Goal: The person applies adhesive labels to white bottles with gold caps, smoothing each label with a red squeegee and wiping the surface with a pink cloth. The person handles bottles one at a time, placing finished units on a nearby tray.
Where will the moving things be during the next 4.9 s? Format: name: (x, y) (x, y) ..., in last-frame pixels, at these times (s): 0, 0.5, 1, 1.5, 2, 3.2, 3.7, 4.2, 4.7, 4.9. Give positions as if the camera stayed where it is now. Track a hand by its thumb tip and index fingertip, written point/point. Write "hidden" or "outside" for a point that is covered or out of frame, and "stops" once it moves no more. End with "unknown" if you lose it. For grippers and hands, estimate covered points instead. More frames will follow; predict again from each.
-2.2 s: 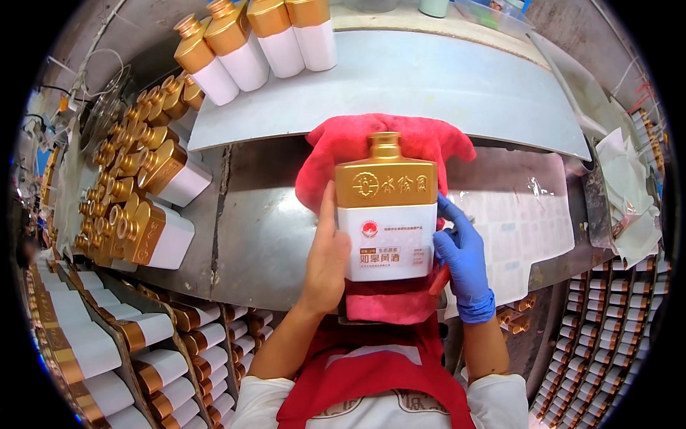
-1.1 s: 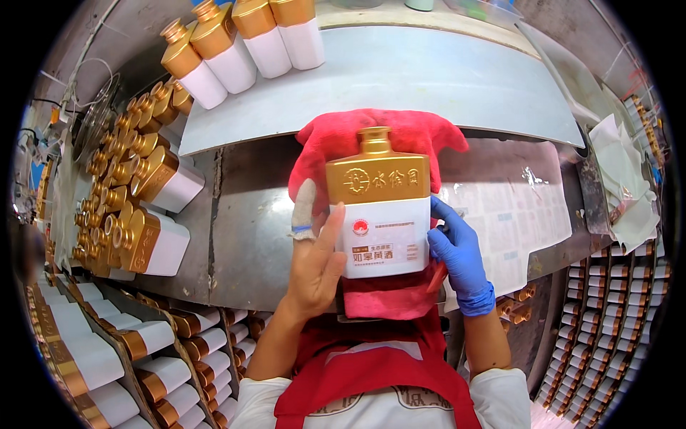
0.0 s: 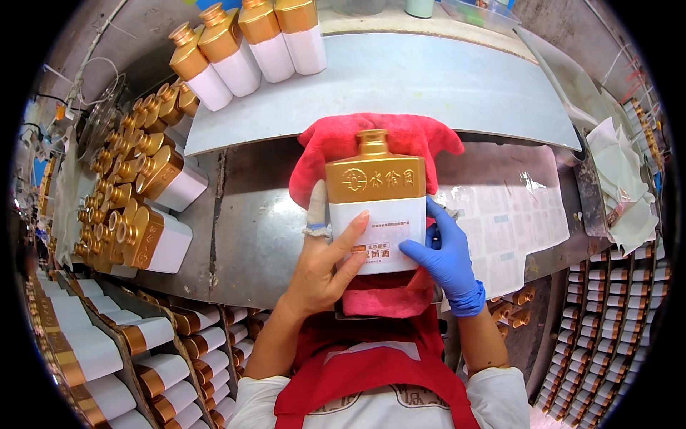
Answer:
red squeegee card: (420, 280) (420, 281) (419, 279) (420, 280) (419, 279) (465, 234) (437, 236) stops
left hand: (357, 252)/(367, 217) (355, 249)/(366, 215) (346, 241)/(319, 193) (356, 236)/(323, 187) (364, 236)/(323, 183) (391, 279)/(321, 196) (397, 274)/(341, 213) stops
right hand: (404, 243)/(419, 198) (407, 246)/(421, 201) (404, 244)/(421, 200) (408, 241)/(422, 201) (399, 238)/(418, 194) (466, 248)/(481, 199) (437, 251)/(449, 209) (437, 249)/(447, 212) (436, 243)/(446, 207) (435, 242)/(445, 206)

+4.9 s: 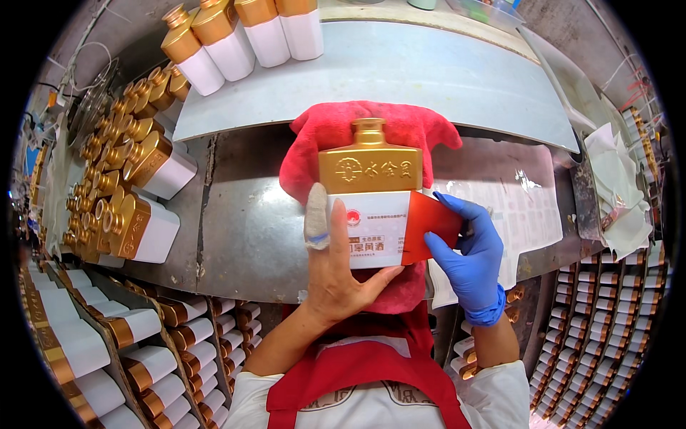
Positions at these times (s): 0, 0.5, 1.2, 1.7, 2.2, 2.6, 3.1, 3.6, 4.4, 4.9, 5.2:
red squeegee card: (430, 227) (430, 227) (429, 228) (430, 228) (461, 263) (426, 277) (431, 279) (428, 279) (426, 275) (422, 278) (422, 279)
left hand: (388, 266)/(331, 201) (387, 263)/(331, 198) (391, 273)/(331, 203) (391, 274)/(335, 204) (339, 247)/(336, 201) (344, 240)/(361, 208) (347, 243)/(362, 209) (398, 240)/(413, 194) (334, 224)/(317, 170) (350, 236)/(333, 172) (354, 238)/(332, 171)
right hand: (430, 237)/(441, 201) (429, 238)/(440, 200) (426, 239)/(439, 201) (427, 238)/(439, 198) (455, 222)/(444, 213) (402, 238)/(411, 208) (408, 240)/(412, 211) (409, 239)/(408, 213) (403, 234)/(410, 208) (397, 240)/(409, 209) (398, 239)/(409, 208)

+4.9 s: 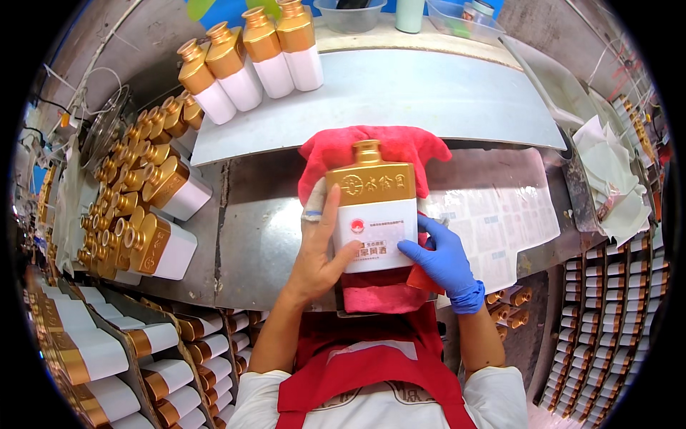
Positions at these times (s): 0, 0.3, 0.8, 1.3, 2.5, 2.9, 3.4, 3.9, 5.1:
red squeegee card: (424, 279) (425, 280) (436, 275) (452, 264) (409, 271) (410, 269) (409, 267) (409, 266) (469, 240)
left hand: (357, 244)/(339, 189) (360, 246)/(338, 187) (365, 248)/(331, 185) (355, 253)/(332, 197) (355, 260)/(329, 200) (349, 260)/(325, 198) (348, 260)/(323, 198) (350, 262)/(324, 198) (370, 279)/(332, 203)
right hand: (399, 245)/(408, 218) (399, 245)/(408, 218) (418, 234)/(414, 216) (465, 221)/(432, 228) (398, 300)/(392, 297) (398, 298)/(396, 295) (398, 298)/(397, 295) (398, 296)/(401, 295) (471, 255)/(478, 233)

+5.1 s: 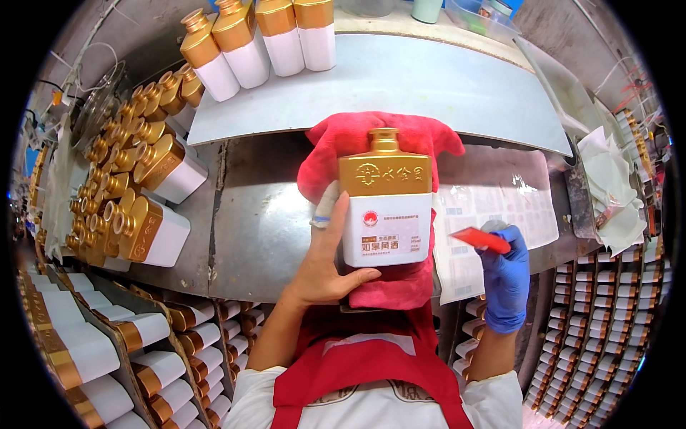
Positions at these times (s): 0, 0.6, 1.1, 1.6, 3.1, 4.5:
red squeegee card: (479, 239) (447, 238) (413, 232) (413, 229) (411, 229) (430, 283)
left hand: (374, 273)/(341, 192) (362, 260)/(340, 196) (378, 267)/(344, 194) (382, 268)/(342, 194) (379, 268)/(341, 193) (355, 237)/(334, 192)
right hand: (481, 255)/(489, 232) (452, 249)/(468, 209) (418, 250)/(433, 212) (417, 248)/(433, 209) (415, 244)/(428, 204) (411, 243)/(419, 210)

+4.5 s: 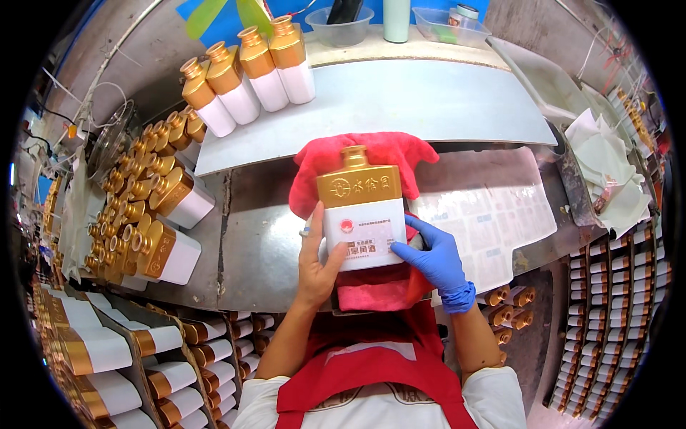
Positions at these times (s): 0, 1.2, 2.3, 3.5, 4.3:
white and gold bottle: (362, 212) (362, 214) (361, 213) (346, 224) (349, 221)
red squeegee card: (418, 284) (438, 221) (390, 258) (510, 231) (500, 263)
left hand: (343, 245)/(321, 207) (347, 252)/(324, 207) (312, 248)/(322, 208) (274, 246)/(283, 216) (290, 244)/(285, 207)
right hand: (394, 248)/(401, 218) (429, 229)/(443, 205) (401, 277)/(389, 274) (516, 205)/(512, 183) (506, 238)/(503, 210)

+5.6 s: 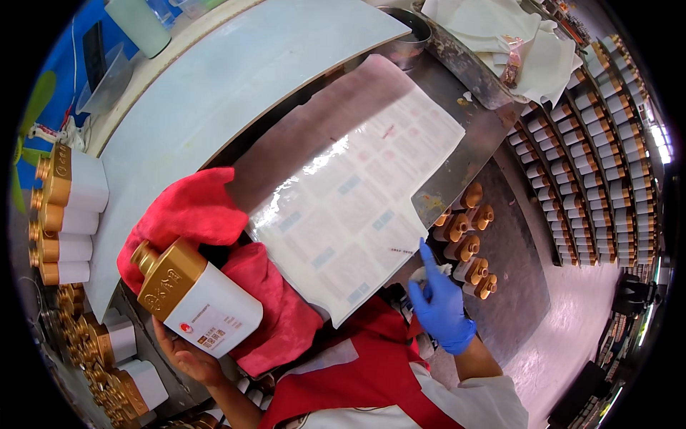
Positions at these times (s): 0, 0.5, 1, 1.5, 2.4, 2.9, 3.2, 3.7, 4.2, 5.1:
white and gold bottle: (197, 296) (197, 296) (196, 298) (174, 310) (192, 301) (188, 299) (189, 299) (191, 299) (188, 300) (195, 297)
red squeegee card: (415, 325) (426, 291) (439, 290) (230, 316) (220, 270) (215, 249) (217, 240) (219, 240) (216, 239) (228, 245)
small clear label strip: (402, 251) (398, 252) (414, 243) (177, 270) (173, 252) (169, 252) (167, 249) (169, 248) (166, 249) (172, 246)
left hand: (176, 356)/(155, 313) (171, 358)/(152, 314) (162, 338)/(145, 313) (130, 278)/(129, 251) (157, 269)/(151, 247) (158, 270)/(150, 249) (154, 270)/(151, 248) (164, 262)/(157, 247) (158, 266)/(157, 250) (157, 268)/(155, 245)
right hand: (415, 283)/(424, 244) (413, 253)/(412, 257) (429, 248)/(432, 244) (175, 271)/(179, 262) (170, 244)/(182, 235) (158, 249)/(174, 235) (157, 242)/(175, 234) (155, 230)/(171, 232) (153, 228)/(170, 231) (169, 245)/(190, 227)

